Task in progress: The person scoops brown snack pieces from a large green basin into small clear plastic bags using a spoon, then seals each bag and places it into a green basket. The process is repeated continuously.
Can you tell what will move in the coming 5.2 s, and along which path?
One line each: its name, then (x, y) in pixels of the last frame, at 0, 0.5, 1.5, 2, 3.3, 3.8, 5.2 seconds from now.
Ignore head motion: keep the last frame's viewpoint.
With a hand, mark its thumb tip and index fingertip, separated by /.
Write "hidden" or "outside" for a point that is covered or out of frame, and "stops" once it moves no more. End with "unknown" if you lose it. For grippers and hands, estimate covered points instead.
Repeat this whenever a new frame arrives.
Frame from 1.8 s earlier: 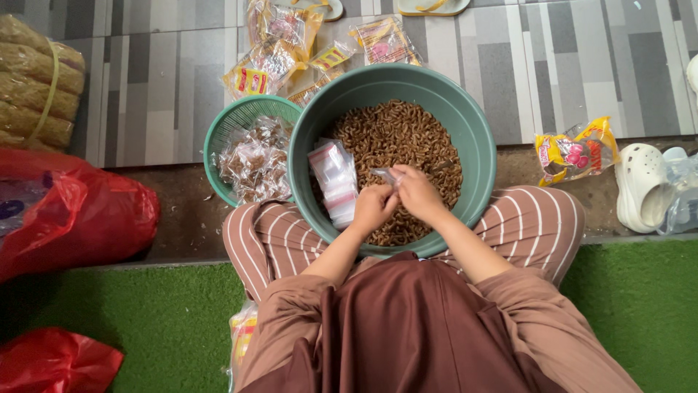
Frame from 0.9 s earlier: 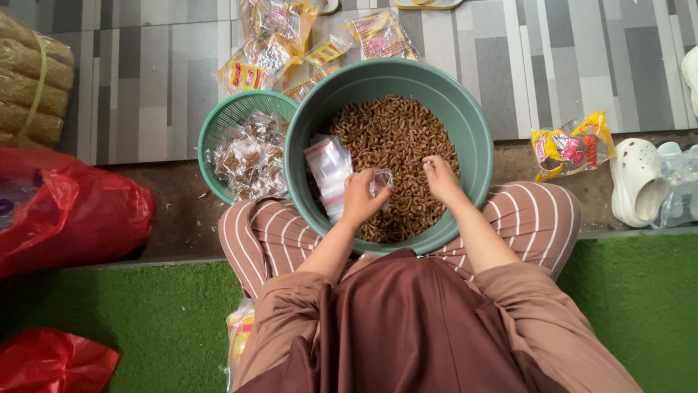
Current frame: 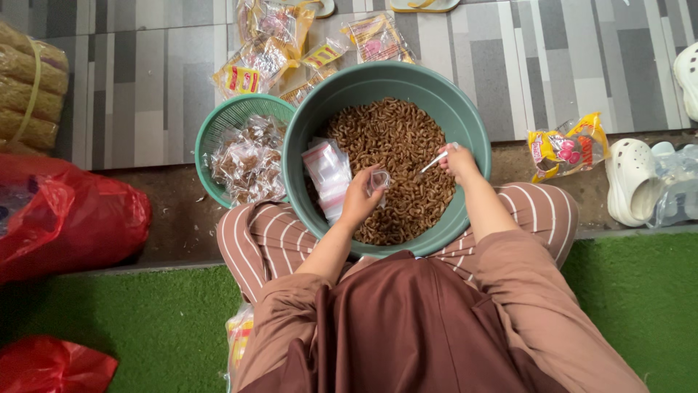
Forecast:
small clear plastic bag: (377, 183) (377, 181) (379, 183) (381, 181) (394, 183) (390, 185) (269, 130)
left hand: (383, 187)/(378, 165) (382, 186)/(377, 165) (389, 190)/(379, 164) (391, 190)/(380, 164) (382, 180)/(383, 180) (384, 181)/(384, 180) (268, 127)/(265, 123)
right hand: (449, 143)/(439, 152) (461, 136)/(449, 142) (449, 145)/(449, 145) (415, 163)/(419, 145) (404, 174)/(408, 163) (397, 185)/(397, 173) (398, 189)/(403, 183)

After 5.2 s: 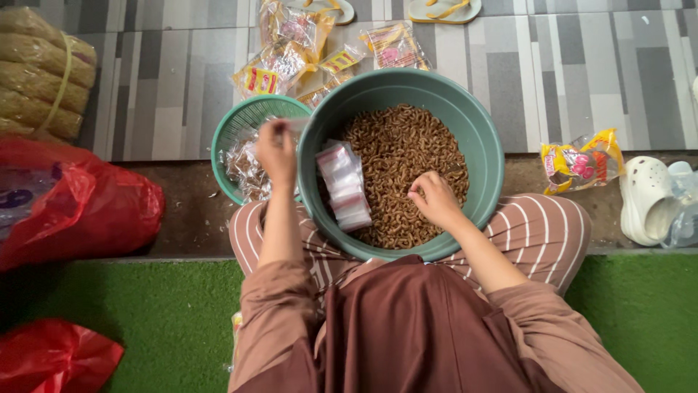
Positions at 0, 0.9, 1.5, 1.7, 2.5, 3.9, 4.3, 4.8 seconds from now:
metal spoon: (455, 170) (455, 170) (455, 170) (455, 170) (455, 170) (455, 170) (451, 169) (438, 156)
small clear plastic bag: hidden (341, 163) (389, 164) (397, 168) (404, 181) (399, 192) (382, 182) (382, 183)
left hand: (287, 127)/(284, 123) (345, 168)/(342, 163) (380, 166)/(379, 169) (380, 172)/(375, 169) (400, 191)/(399, 193) (405, 198)/(400, 180) (395, 187)/(386, 175) (394, 187)/(385, 175)
right hand: (410, 195)/(414, 190) (407, 203)/(409, 196) (405, 184)/(398, 182) (410, 182)/(405, 185) (404, 196)/(407, 198) (410, 190)/(412, 190) (441, 175)/(450, 166) (440, 136)/(440, 139)

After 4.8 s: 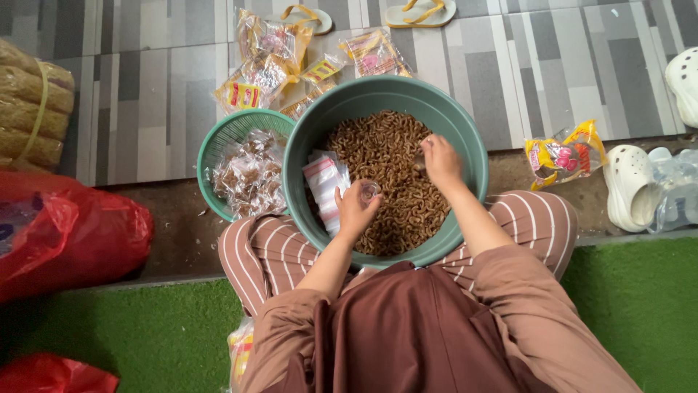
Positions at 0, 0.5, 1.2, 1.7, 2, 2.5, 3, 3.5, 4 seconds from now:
metal spoon: (423, 162) (411, 170) (426, 164) (416, 176) (421, 173) (426, 167) (406, 170) (443, 172) hidden
left hand: (382, 196)/(372, 184) (381, 196)/(373, 185) (380, 196)/(371, 184) (381, 196)/(371, 184) (380, 195)/(372, 185) (383, 201)/(375, 187) (389, 201)/(379, 182) (343, 184)/(365, 158) (387, 199)/(375, 167)
right hand: (424, 141)/(424, 143) (416, 155)/(411, 164) (436, 147)/(429, 155) (428, 156)/(422, 165) (438, 154)/(430, 162) (452, 148)/(442, 156) (418, 160)/(416, 164) (451, 160)/(452, 161) (421, 170)/(428, 150)

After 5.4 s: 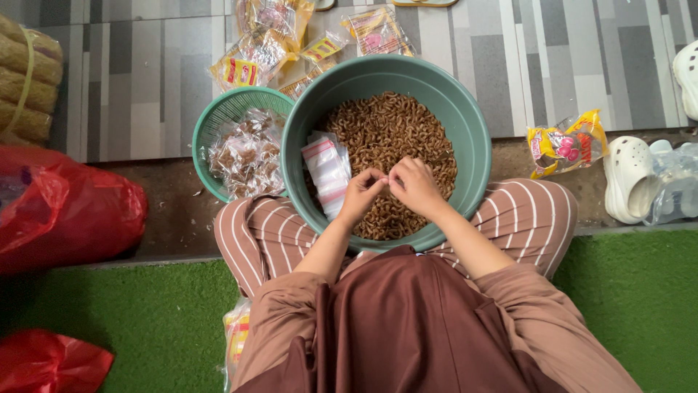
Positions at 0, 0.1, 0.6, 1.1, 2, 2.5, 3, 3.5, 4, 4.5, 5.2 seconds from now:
small clear plastic bag: (386, 181) (385, 182) (378, 178) (358, 166) hidden hidden hidden hidden hidden hidden hidden
small clear plastic bag: hidden hidden hidden hidden hidden hidden (326, 155) (383, 180) (403, 174) (392, 180) (384, 171)
left hand: (384, 181)/(385, 181) (385, 181)/(385, 181) (366, 168)/(368, 170) (341, 155)/(342, 158) (310, 140)/(306, 134) (340, 178)/(322, 156) (321, 157)/(322, 153) (372, 175)/(379, 177) (374, 171)/(371, 172) (390, 188)/(386, 189) (389, 186)/(384, 190)
right hand: (392, 183)/(394, 180) (389, 184)/(393, 181) (395, 179)/(397, 177) (411, 167)/(416, 168) (406, 188)/(408, 179) (403, 194)/(403, 182) (403, 197)/(402, 186) (404, 175)/(394, 179) (397, 186)/(398, 188) (394, 190)/(394, 191) (394, 189)/(385, 175)

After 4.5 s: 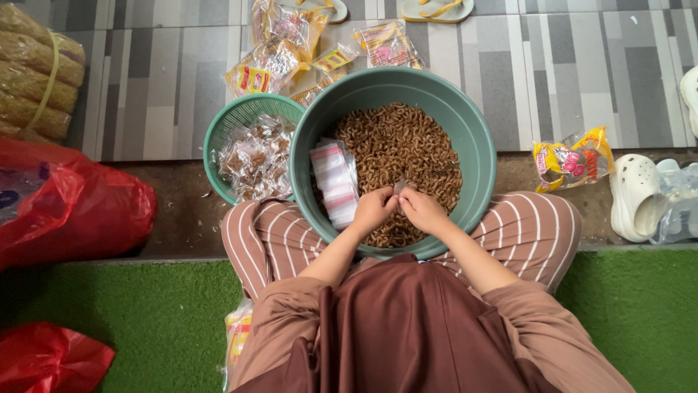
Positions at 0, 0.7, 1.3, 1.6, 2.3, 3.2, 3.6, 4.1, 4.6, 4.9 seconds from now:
metal spoon: (447, 168) (447, 168) (447, 168) (447, 168) (444, 151) (425, 168) (426, 165) (426, 165) (417, 164) (451, 161)
small clear plastic bag: (399, 189) (391, 180) (407, 201) (385, 194) (371, 179) (373, 182) (374, 184) (382, 187) stops
left hand: (396, 197)/(392, 198) (396, 195)/(390, 198) (406, 216)/(410, 186) (397, 198)/(390, 182) (385, 184)/(365, 166) (385, 186)/(367, 168) (387, 190)/(372, 172) (393, 197)/(380, 175) stops
right hand: (400, 199)/(401, 200) (401, 198)/(393, 184) (405, 212)/(407, 196) (432, 184)/(441, 192) (455, 140)/(452, 141) (449, 147)/(437, 155) (456, 145)/(443, 152) (461, 145)/(446, 151) (438, 156)/(432, 156) (465, 151)/(465, 148)

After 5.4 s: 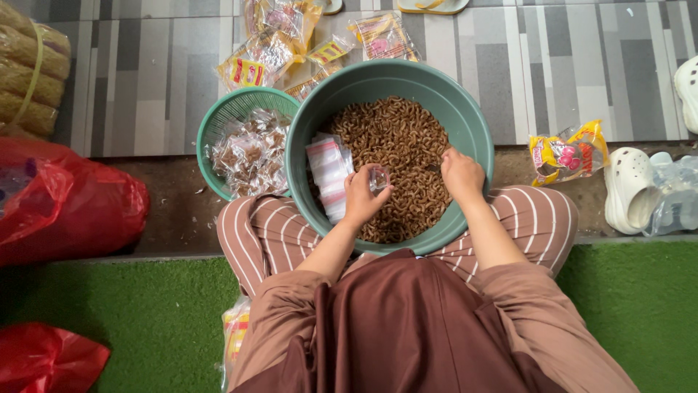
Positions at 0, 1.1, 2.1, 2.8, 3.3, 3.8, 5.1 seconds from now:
small clear plastic bag: (377, 179) (394, 178) (399, 171) (402, 170) (398, 166) (397, 174) (404, 175)
left hand: (391, 188)/(377, 167) (381, 175)/(398, 176) (382, 174)/(390, 167) (385, 180)/(398, 174) (393, 184)/(393, 179) (384, 176)/(393, 182) (396, 189)/(398, 186)
right hand: (445, 159)/(445, 158) (405, 165)/(403, 163) (413, 167)/(413, 164) (415, 157)/(411, 156) (401, 186)/(399, 179) (399, 182)/(391, 175) (411, 166)/(405, 166)

